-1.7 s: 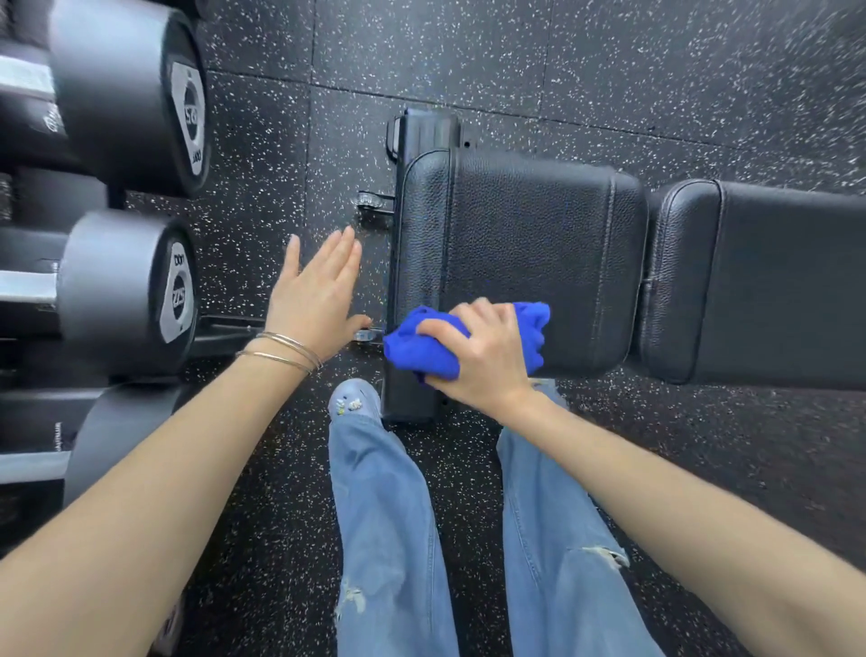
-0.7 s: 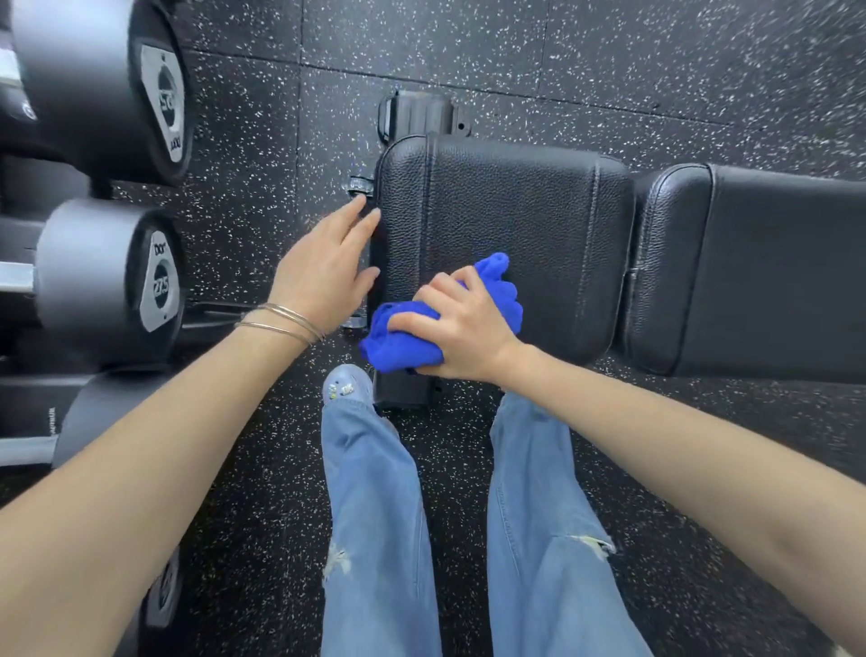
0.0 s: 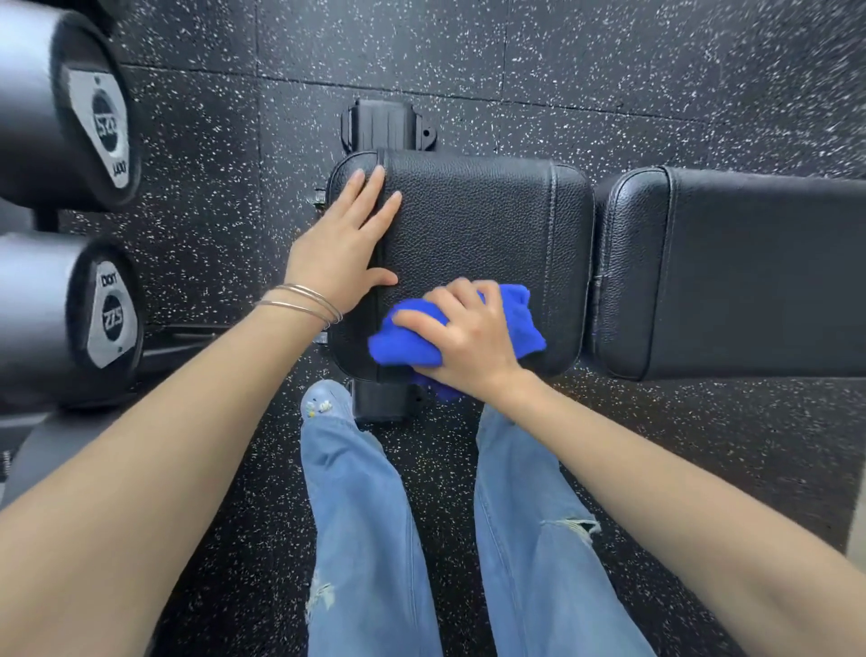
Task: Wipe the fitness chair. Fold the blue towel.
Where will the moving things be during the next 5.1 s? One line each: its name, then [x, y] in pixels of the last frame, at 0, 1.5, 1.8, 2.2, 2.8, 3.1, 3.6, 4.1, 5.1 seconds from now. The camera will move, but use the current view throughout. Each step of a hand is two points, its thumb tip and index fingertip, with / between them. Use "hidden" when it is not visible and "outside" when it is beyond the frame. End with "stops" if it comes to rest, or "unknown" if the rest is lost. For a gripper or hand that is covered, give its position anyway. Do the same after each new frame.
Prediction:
blue towel: [457, 333] [794, 281] [560, 320] [548, 501] hidden hidden hidden hidden hidden
left hand: [393, 275]/[394, 187] [525, 312]/[536, 242] [483, 356]/[489, 283] [421, 593]/[380, 455] unknown
right hand: [416, 344]/[407, 320] [797, 264]/[830, 249] [544, 317]/[546, 270] [511, 528]/[487, 380] unknown

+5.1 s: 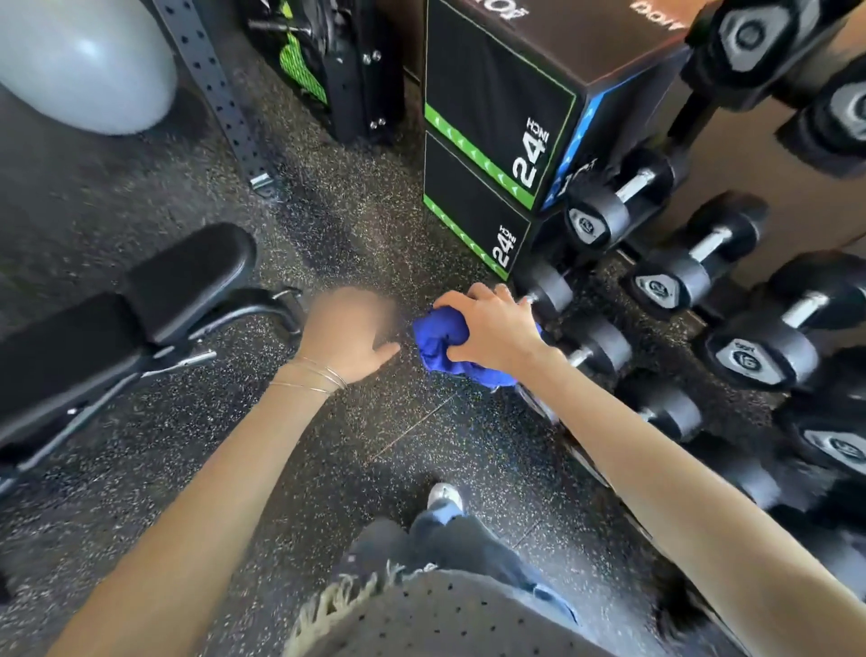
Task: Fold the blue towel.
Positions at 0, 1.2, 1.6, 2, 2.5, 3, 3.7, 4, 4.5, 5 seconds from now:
blue towel: [467, 347] [393, 118] [444, 60] [490, 42] [512, 8] [534, 13] [545, 11] outside outside outside
left hand: [400, 340]/[391, 295] [350, 109]/[356, 87] [409, 47]/[415, 30] [457, 28]/[467, 16] outside outside [525, 8]/[544, 2] outside outside outside
right hand: [449, 350]/[440, 303] [385, 117]/[387, 87] [437, 60]/[439, 34] [482, 40]/[488, 18] [508, 6]/outside [523, 18]/outside [552, 22]/[555, 15] outside outside outside

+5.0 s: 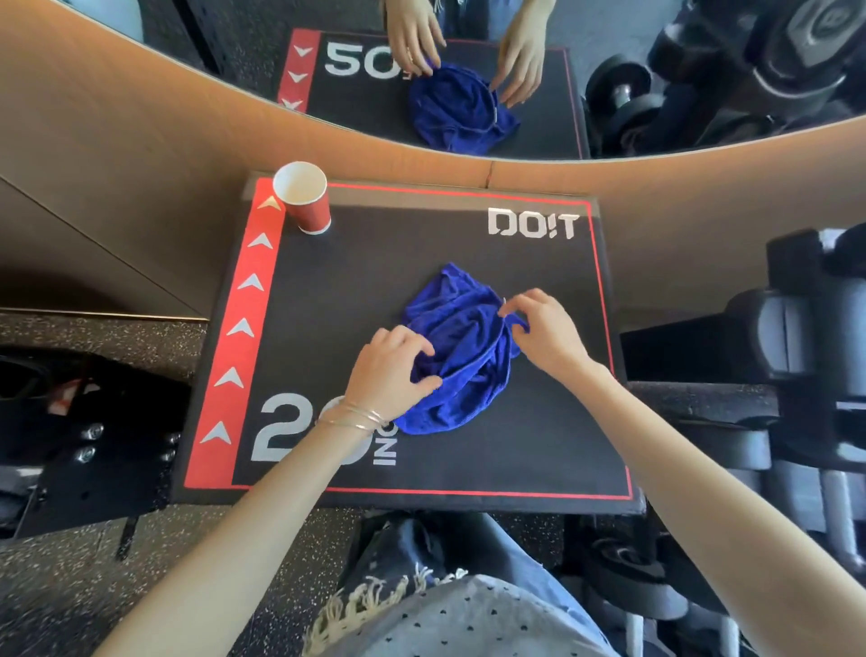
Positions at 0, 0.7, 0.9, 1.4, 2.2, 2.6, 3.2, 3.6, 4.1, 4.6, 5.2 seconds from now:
blue towel: [456, 350] [461, 341] [451, 345] [404, 361] [379, 381] [381, 382] [395, 406] [395, 405] [395, 405] [387, 408] [384, 407]
left hand: [435, 380]/[428, 353] [392, 418]/[423, 396] [371, 415]/[390, 406] [362, 416]/[366, 389] [284, 443]/[287, 433] [353, 429]/[329, 375] [272, 374]/[275, 349] [295, 366]/[294, 362] [302, 445]/[295, 430] [341, 467]/[323, 452] [305, 460]/[284, 457]
right hand: [527, 324]/[504, 313] [513, 412]/[503, 398] [490, 404]/[486, 394] [470, 394]/[463, 368] [462, 388]/[459, 375] [457, 420]/[447, 404] [463, 374]/[457, 373] [464, 432]/[455, 420] [452, 439]/[445, 421] [422, 391]/[417, 393] [423, 377]/[401, 381]

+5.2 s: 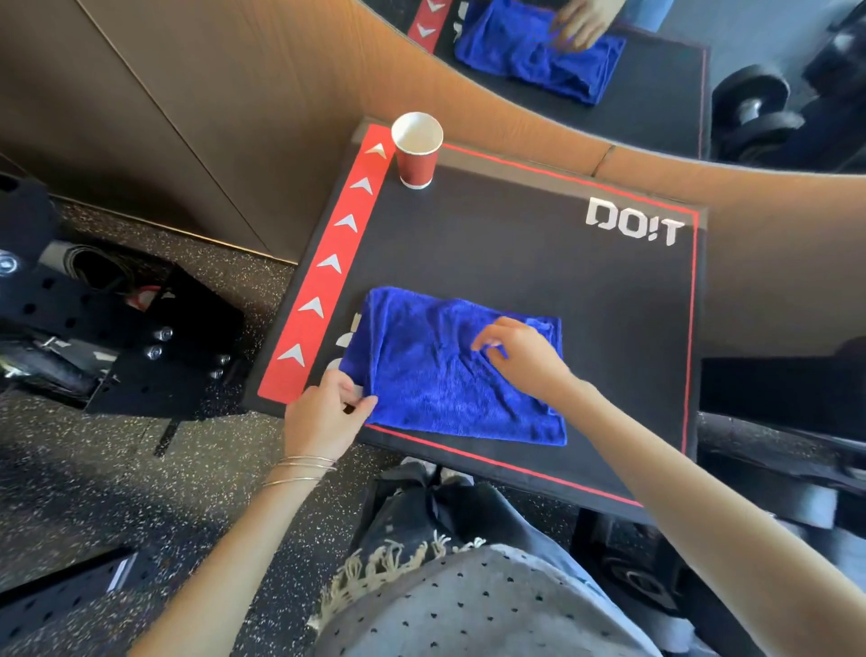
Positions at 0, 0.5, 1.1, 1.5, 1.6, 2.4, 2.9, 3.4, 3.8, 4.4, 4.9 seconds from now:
blue towel: [453, 367] [449, 366] [452, 371] [495, 307] [516, 257] [496, 330] [464, 351] [500, 394] stops
left hand: [371, 398]/[352, 391] [324, 407]/[324, 390] [432, 329]/[432, 292] [444, 273]/[439, 259] [461, 233]/[460, 216] [390, 338]/[404, 343] [475, 433]/[490, 410] [422, 339]/[436, 338] [461, 309]/[464, 290] [437, 288]/[435, 287] [433, 285]/[440, 287]
right hand: [497, 347]/[474, 346] [535, 382]/[527, 370] [537, 347]/[534, 334] [598, 278]/[581, 264] [635, 260]/[621, 244] [557, 447]/[540, 427] [575, 390]/[548, 369] [559, 412]/[553, 416] [531, 334]/[510, 298] [534, 317]/[526, 296] [538, 287]/[533, 290]

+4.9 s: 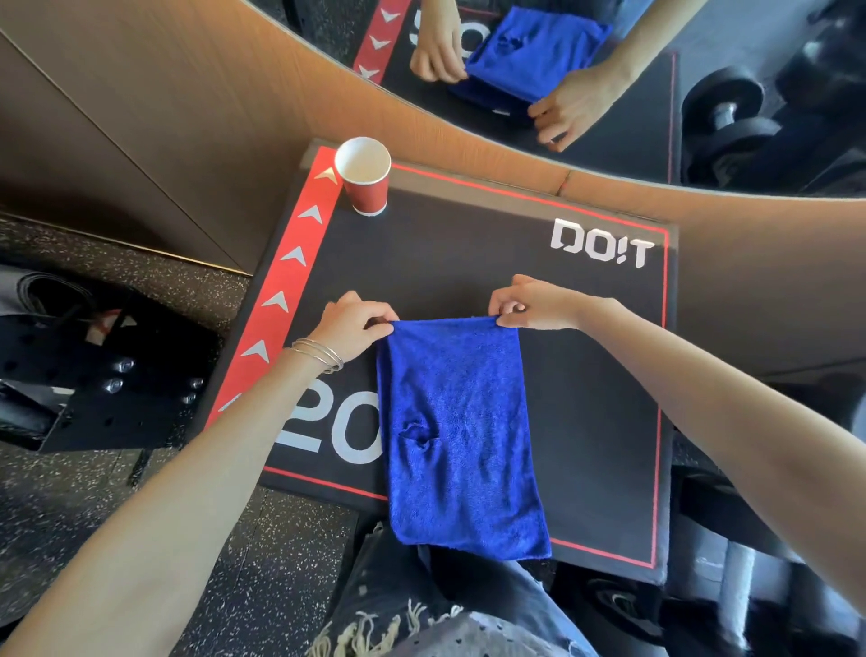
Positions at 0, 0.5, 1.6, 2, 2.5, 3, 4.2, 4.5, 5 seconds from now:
blue towel: [460, 436] [459, 435] [455, 440] [454, 460] [465, 509] [474, 433] [469, 416] [476, 412] [566, 333]
left hand: [386, 323]/[395, 324] [381, 311]/[395, 315] [443, 578]/[439, 517] [409, 553]/[430, 537] [413, 553]/[425, 530] [436, 377]/[441, 357] [431, 466]/[446, 406] [429, 426]/[463, 390] [536, 352]/[556, 315]
right hand: [499, 321]/[493, 323] [515, 314]/[488, 301] [497, 576]/[494, 527] [510, 547]/[496, 525] [521, 562]/[510, 543] [529, 396]/[526, 385] [486, 450]/[494, 412] [485, 459]/[505, 417] [587, 373]/[595, 327]

